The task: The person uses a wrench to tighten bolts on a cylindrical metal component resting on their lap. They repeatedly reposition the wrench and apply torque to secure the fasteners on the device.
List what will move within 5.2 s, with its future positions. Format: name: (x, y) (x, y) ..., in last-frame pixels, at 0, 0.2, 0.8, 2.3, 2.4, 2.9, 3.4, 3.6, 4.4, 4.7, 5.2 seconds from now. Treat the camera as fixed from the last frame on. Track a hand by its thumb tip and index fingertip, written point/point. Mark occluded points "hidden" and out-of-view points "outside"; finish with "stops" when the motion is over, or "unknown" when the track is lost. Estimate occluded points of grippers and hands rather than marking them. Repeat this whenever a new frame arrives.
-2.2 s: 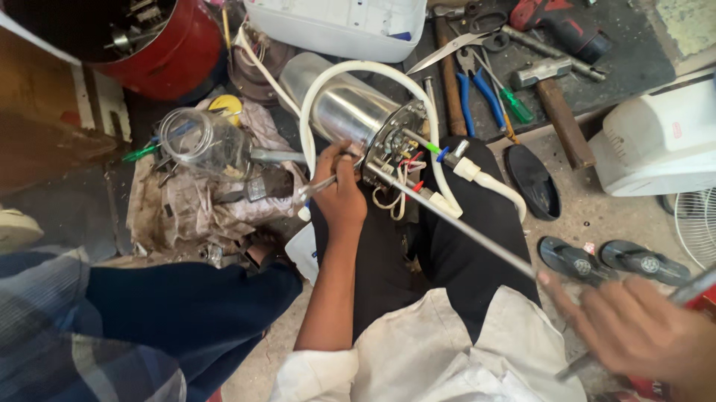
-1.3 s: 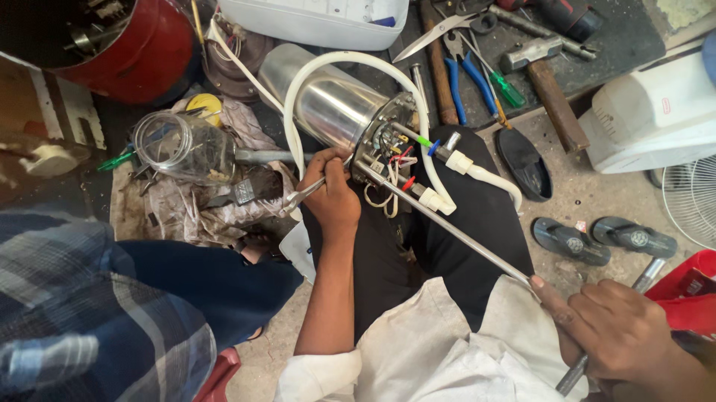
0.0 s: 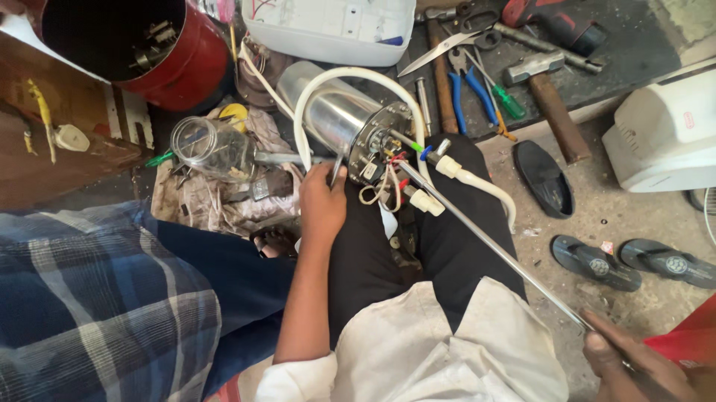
steel cylindrical tank with white hoses and wires: (339, 116) (339, 117) (338, 117) (337, 134) (335, 134) (344, 135) (344, 136) (344, 137) (331, 127) stops
long T-handle socket wrench: (509, 260) (526, 253) (558, 207) (541, 222) (542, 221) (537, 220) (515, 237) (509, 234) (524, 213) (535, 213) (525, 219)
small open-ended steel spanner: (337, 170) (341, 172) (350, 165) (391, 120) (392, 118) (324, 91) (339, 90) (337, 95) (366, 79) (370, 80) (374, 76)
left hand: (346, 169)/(339, 166) (357, 183)/(344, 176) (358, 180)/(341, 167) (373, 139)/(378, 128) (374, 135)/(383, 125) (323, 77)/(330, 71) (344, 85)/(350, 84) (346, 88)/(353, 96) (383, 89)/(372, 115) (386, 93)/(370, 117) (390, 88)/(377, 109)
right hand: (592, 338)/(593, 317) (606, 326)/(603, 310) (617, 297)/(605, 290) (608, 307)/(598, 295) (612, 308)/(603, 295) (636, 306)/(627, 291) (613, 310)/(610, 300) (599, 307)/(601, 294) (626, 253)/(651, 210) (635, 304)/(682, 223) (651, 293)/outside

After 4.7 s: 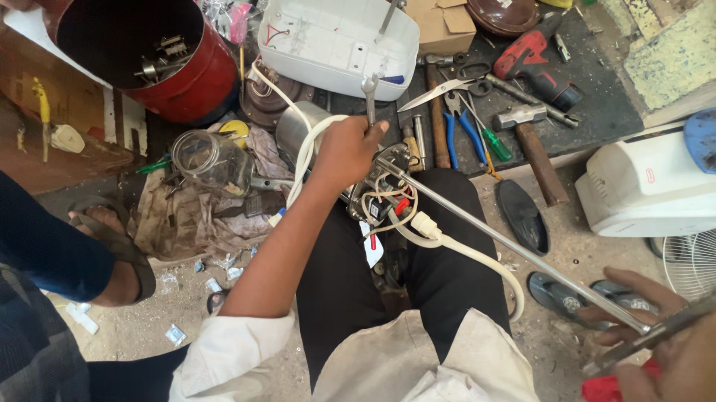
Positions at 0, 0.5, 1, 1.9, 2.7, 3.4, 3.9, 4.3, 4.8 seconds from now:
long T-handle socket wrench: (517, 248) (508, 253) (498, 241) (506, 247) (490, 251) (506, 258) (493, 260) (469, 264) (480, 269)
small open-ended steel spanner: (371, 112) (375, 108) (375, 110) (372, 111) (374, 103) (388, 113) (389, 114) (377, 116) (386, 129)
left hand: (386, 125)/(368, 145) (389, 121)/(375, 139) (388, 122)/(376, 135) (387, 120)/(372, 143) (385, 118)/(366, 137) (394, 126)/(381, 142) (394, 129)/(380, 142) (385, 129)/(372, 147) (387, 143)/(378, 155)
right hand: (606, 340)/(646, 266) (621, 331)/(681, 272) (573, 327)/(618, 272) (571, 317)/(555, 262) (586, 320)/(633, 268) (586, 330)/(556, 293) (544, 321)/(531, 295) (536, 346)/(518, 311) (536, 320)/(530, 306)

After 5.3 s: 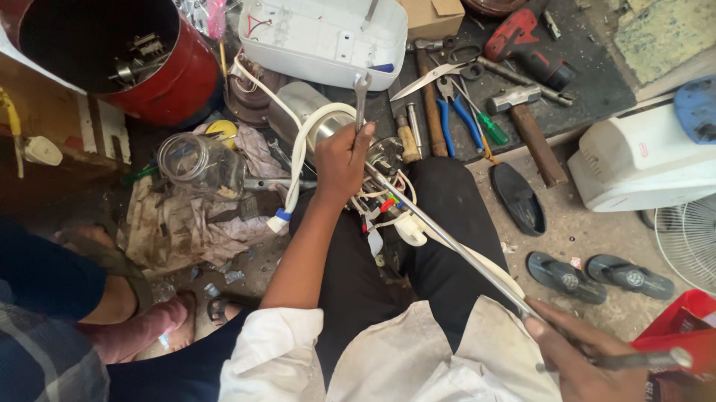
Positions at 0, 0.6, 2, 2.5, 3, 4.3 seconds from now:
steel cylindrical tank with white hoses and wires: (320, 132) (323, 131) (328, 130) (325, 131) (332, 132) (335, 130)
long T-handle socket wrench: (468, 257) (479, 268) (483, 277) (474, 262) (458, 269) (454, 250)
small open-ended steel spanner: (360, 109) (376, 119) (401, 117) (364, 90) (301, 159) (313, 159)
left hand: (371, 126)/(361, 144) (383, 135)/(366, 151) (392, 139)/(374, 153) (369, 114)/(356, 126) (330, 159)/(325, 156) (342, 158)/(345, 157)
right hand: (531, 329)/(535, 306) (531, 329)/(536, 304) (533, 350)/(522, 327) (537, 332)/(531, 314) (515, 323)/(524, 310) (566, 332)/(575, 298)

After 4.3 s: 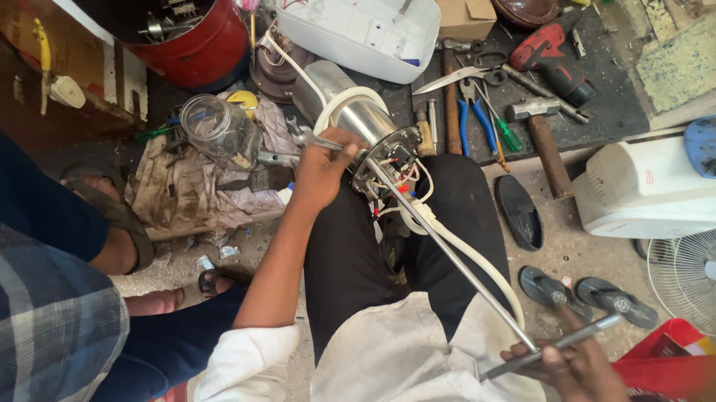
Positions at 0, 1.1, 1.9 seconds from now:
long T-handle socket wrench: (451, 254) (470, 257) (480, 244)
left hand: (357, 146)/(360, 145) (362, 149)/(361, 149) (363, 145)/(360, 160)
right hand: (551, 345)/(564, 314) (560, 355)/(563, 337) (536, 327)/(578, 287)

